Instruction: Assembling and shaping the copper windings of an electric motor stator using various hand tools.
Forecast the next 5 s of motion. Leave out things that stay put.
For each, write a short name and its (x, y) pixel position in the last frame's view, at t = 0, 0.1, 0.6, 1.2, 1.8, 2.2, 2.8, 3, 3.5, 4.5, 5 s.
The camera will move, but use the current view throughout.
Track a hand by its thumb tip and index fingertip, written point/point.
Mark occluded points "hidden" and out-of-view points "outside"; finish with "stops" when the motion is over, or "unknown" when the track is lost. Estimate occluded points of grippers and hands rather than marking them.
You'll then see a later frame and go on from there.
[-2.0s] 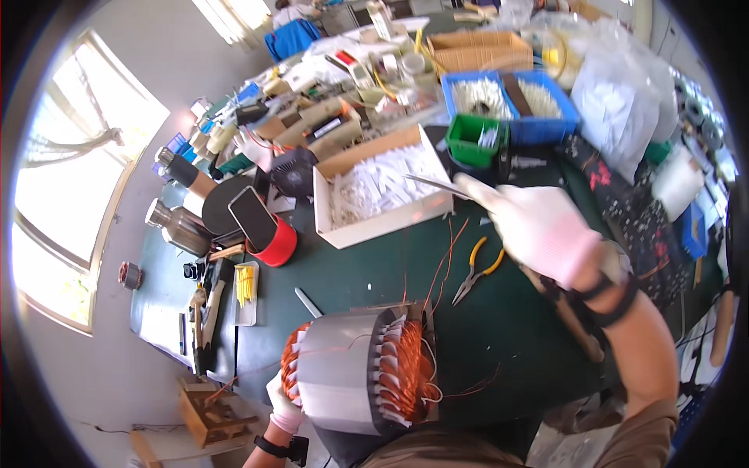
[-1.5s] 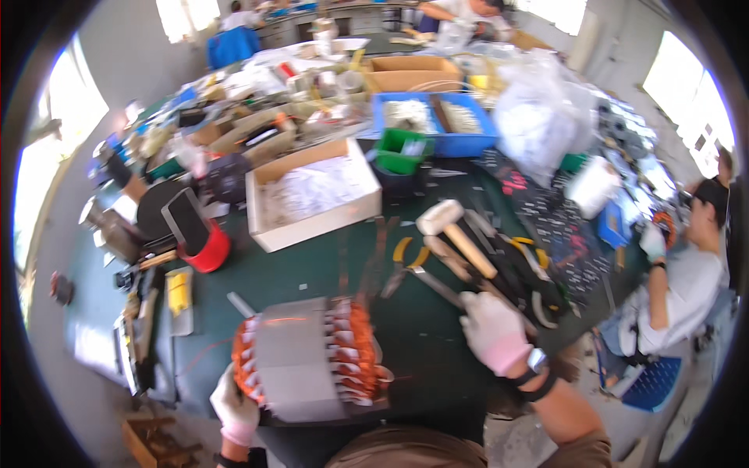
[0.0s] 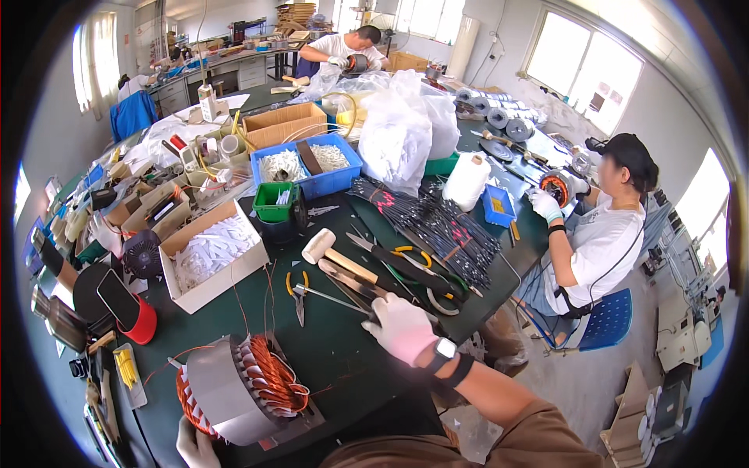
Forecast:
motor stator with copper windings: (238, 388) (238, 391) (248, 388) (271, 377) (268, 382) (234, 396) (238, 390) (239, 390) (242, 376) (272, 373) (272, 374)
black-handled metal pressing rod: (349, 305) (348, 313) (398, 340) (369, 351) (332, 363) (306, 370) (300, 362) (303, 361) (306, 355) hidden hidden
left hand: (198, 424)/(186, 409) (194, 404)/(187, 383) (232, 386)/(227, 355) (242, 383)/(238, 361) (243, 387)/(237, 364) (217, 373)/(226, 369) (216, 353)/(230, 338) (203, 342)/(219, 330) (208, 338)/(224, 334) (243, 381)/(240, 358) (242, 382)/(239, 361)
right hand: (367, 320)/(379, 310) (376, 335)/(390, 325) (420, 345)/(425, 336) (333, 356)/(307, 341) (342, 360)/(322, 349) (323, 368)/(344, 351) (314, 363)/(336, 344) (316, 361)/(336, 342) (320, 358)/(342, 339) (370, 343)/(362, 334) (361, 338)/(353, 329)

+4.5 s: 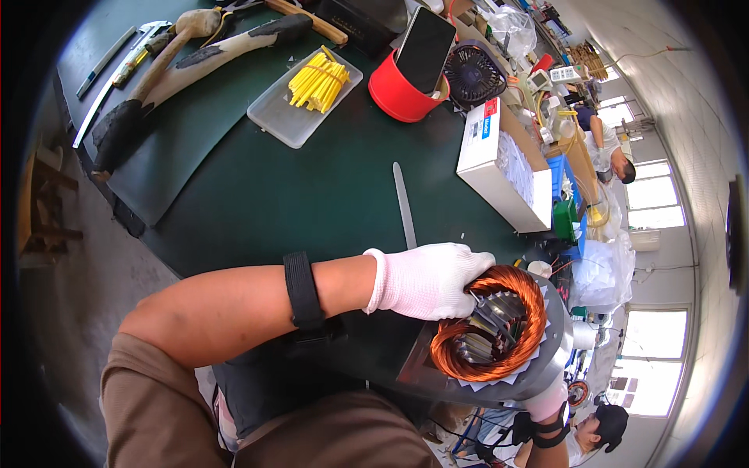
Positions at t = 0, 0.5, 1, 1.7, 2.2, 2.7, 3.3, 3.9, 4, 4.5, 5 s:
motor stator with copper windings: (503, 333) (503, 334) (488, 336) (457, 318) (511, 337) stops
black-handled metal pressing rod: hidden hidden hidden (532, 355) (548, 376) stops
left hand: (468, 304)/(473, 277) (471, 306)/(475, 281) (451, 302)/(462, 274) (402, 235)/(401, 261) (394, 195)/(381, 168) (294, 98)/(276, 91) (283, 88)/(265, 86) (279, 91)/(267, 86) (280, 87)/(268, 82) (405, 371)/(412, 372) (464, 443)/(494, 433)
right hand: (525, 371)/(526, 361) (520, 360)/(521, 350) (512, 360)/(520, 358) (499, 360)/(514, 362) (482, 400)/(496, 393) (458, 373)/(461, 375) (454, 371)/(456, 368) (453, 369)/(454, 366) (453, 370)/(454, 367) (471, 412)/(485, 406) (470, 430)/(481, 431)

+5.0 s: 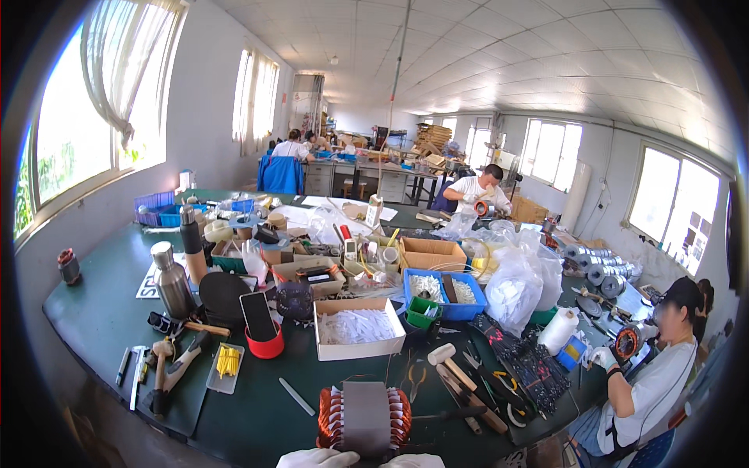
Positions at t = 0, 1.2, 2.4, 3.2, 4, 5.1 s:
left hand: outside/(351, 461) (336, 428)/(329, 419) (330, 411)/(320, 414) (317, 405)/(314, 405) (330, 415)/(327, 409) outside/(330, 461)
right hand: outside (459, 422)/(451, 411) (438, 415)/(452, 413) (462, 414)/(473, 420) (418, 358)/(414, 358) (465, 349)/(461, 355)

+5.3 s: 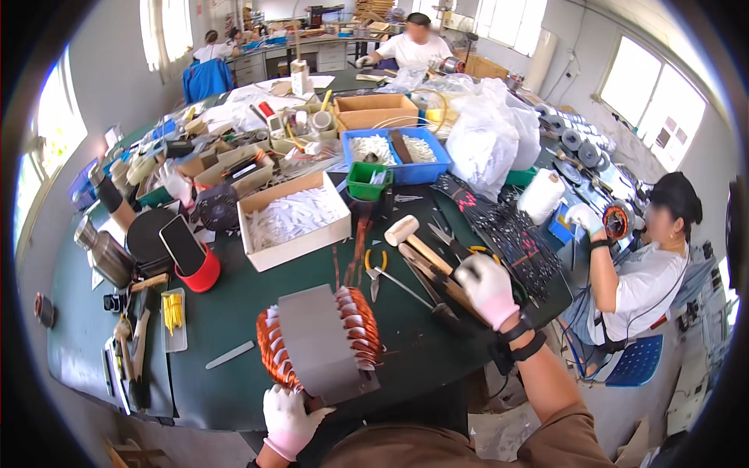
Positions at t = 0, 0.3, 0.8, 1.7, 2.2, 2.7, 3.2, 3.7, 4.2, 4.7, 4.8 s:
motor stator with copper windings: (318, 339) (332, 317) (332, 317) (332, 317) (332, 317) (330, 306) (289, 313) (289, 313) (289, 313) (291, 319) (291, 324)
metal stator stand: (345, 386) (359, 356) (359, 356) (359, 356) (359, 356) (356, 359) (333, 395) stops
worn wooden stick: (442, 278) (451, 273) (352, 355) (281, 362) (266, 354) (437, 312) (366, 336) (382, 346) (432, 318) (415, 306) (415, 306)
white mallet with wooden handle: (414, 242) (414, 242) (424, 239) (522, 248) (459, 406) (520, 302) (404, 336) (404, 306) (429, 248) (437, 244) (437, 244)
left hand: (333, 409)/(310, 394) (359, 406)/(339, 401) (326, 410)/(310, 391) (261, 397)/(241, 391) (310, 420)/(303, 405) (362, 382)/(354, 352) (428, 361)/(427, 354) (428, 362)/(424, 360) (436, 378)/(450, 347) (314, 393)/(310, 364) (321, 400)/(315, 372)
right hand: (459, 271)/(464, 267) (463, 293)/(472, 280) (465, 285)/(464, 263) (468, 390)/(460, 393) (397, 426)/(396, 404) (468, 382)/(464, 362) (461, 372)/(463, 347) (478, 345)/(481, 328) (475, 300)/(483, 287) (357, 358)/(352, 346) (356, 357)/(351, 345)

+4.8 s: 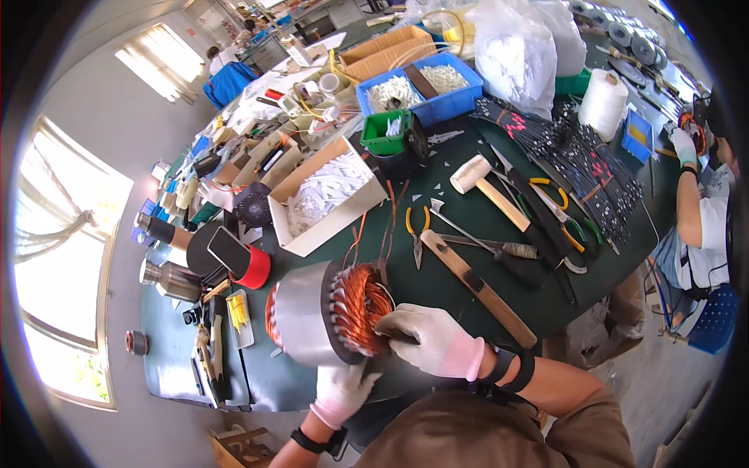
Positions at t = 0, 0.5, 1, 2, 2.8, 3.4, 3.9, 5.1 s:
motor stator with copper windings: (328, 311) (331, 359) (358, 326) (363, 323) (365, 321) (361, 325) (375, 319) (363, 324)
left hand: (377, 377)/(368, 350) (282, 374)/(277, 353) (317, 333)/(324, 311) (345, 331)/(323, 297) (347, 327)/(350, 325) (352, 345)/(355, 324) (352, 346)/(356, 333) (336, 353)/(326, 349)
right hand: (392, 341)/(385, 328) (414, 345)/(407, 331) (401, 323)/(396, 315) (397, 278)/(395, 278) (384, 320)/(384, 321) (383, 309)/(389, 315) (409, 317)/(395, 310) (403, 311)/(391, 319)

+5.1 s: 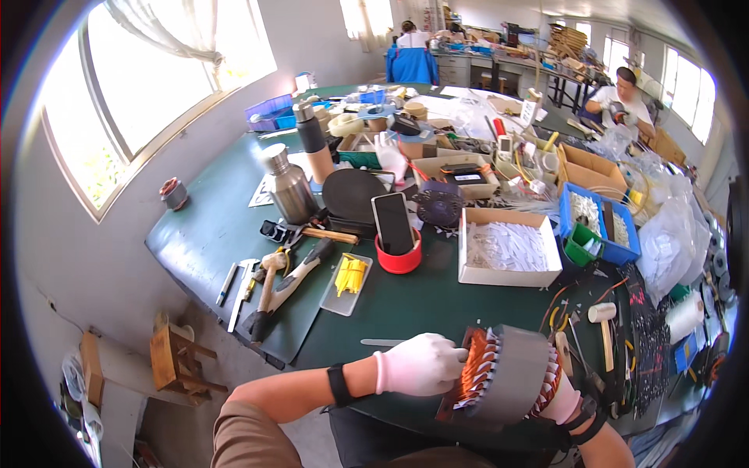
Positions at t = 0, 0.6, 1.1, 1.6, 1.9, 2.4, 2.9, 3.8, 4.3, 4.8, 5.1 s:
motor stator with copper windings: (509, 374) (485, 376) (495, 376) (509, 379) (507, 380) (499, 377) (501, 382) (473, 382) (493, 382) (503, 380) (500, 380)
left hand: (447, 381)/(444, 374) (470, 245)/(462, 241) (448, 375)/(451, 369) (468, 373)/(475, 334) (472, 372)/(482, 337) (471, 382)/(484, 348) (471, 381)/(484, 348) (449, 370)/(461, 343) (459, 373)/(470, 344) (478, 370)/(489, 342) (475, 373)/(486, 344)
right hand: (525, 379)/(512, 380) (501, 399)/(501, 384) (521, 383)/(513, 381) (502, 387)/(494, 357) (499, 373)/(497, 341) (484, 374)/(502, 341) (504, 407)/(514, 379) (616, 361)/(621, 354) (619, 361)/(628, 354) (633, 407)/(637, 386) (570, 424)/(576, 389)

